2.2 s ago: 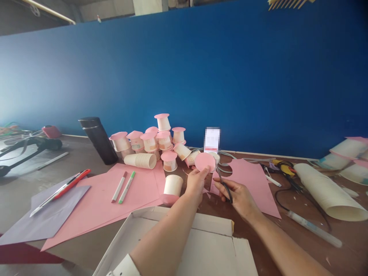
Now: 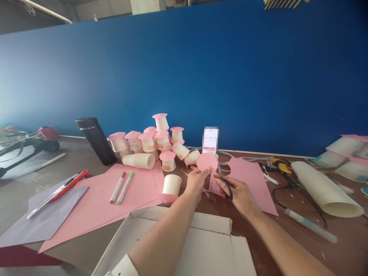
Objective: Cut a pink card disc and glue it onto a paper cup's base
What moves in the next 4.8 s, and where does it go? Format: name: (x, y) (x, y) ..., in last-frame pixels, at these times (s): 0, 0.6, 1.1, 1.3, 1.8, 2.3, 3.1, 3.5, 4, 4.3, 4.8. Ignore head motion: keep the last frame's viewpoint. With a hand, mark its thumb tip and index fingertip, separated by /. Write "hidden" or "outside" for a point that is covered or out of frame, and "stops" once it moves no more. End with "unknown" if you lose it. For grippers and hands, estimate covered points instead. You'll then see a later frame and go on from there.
left hand: (212, 166)/(210, 172) (211, 166)/(209, 172) (210, 165)/(206, 170) (208, 164)/(204, 167) (207, 163)/(204, 166) (210, 165)/(206, 169) stops

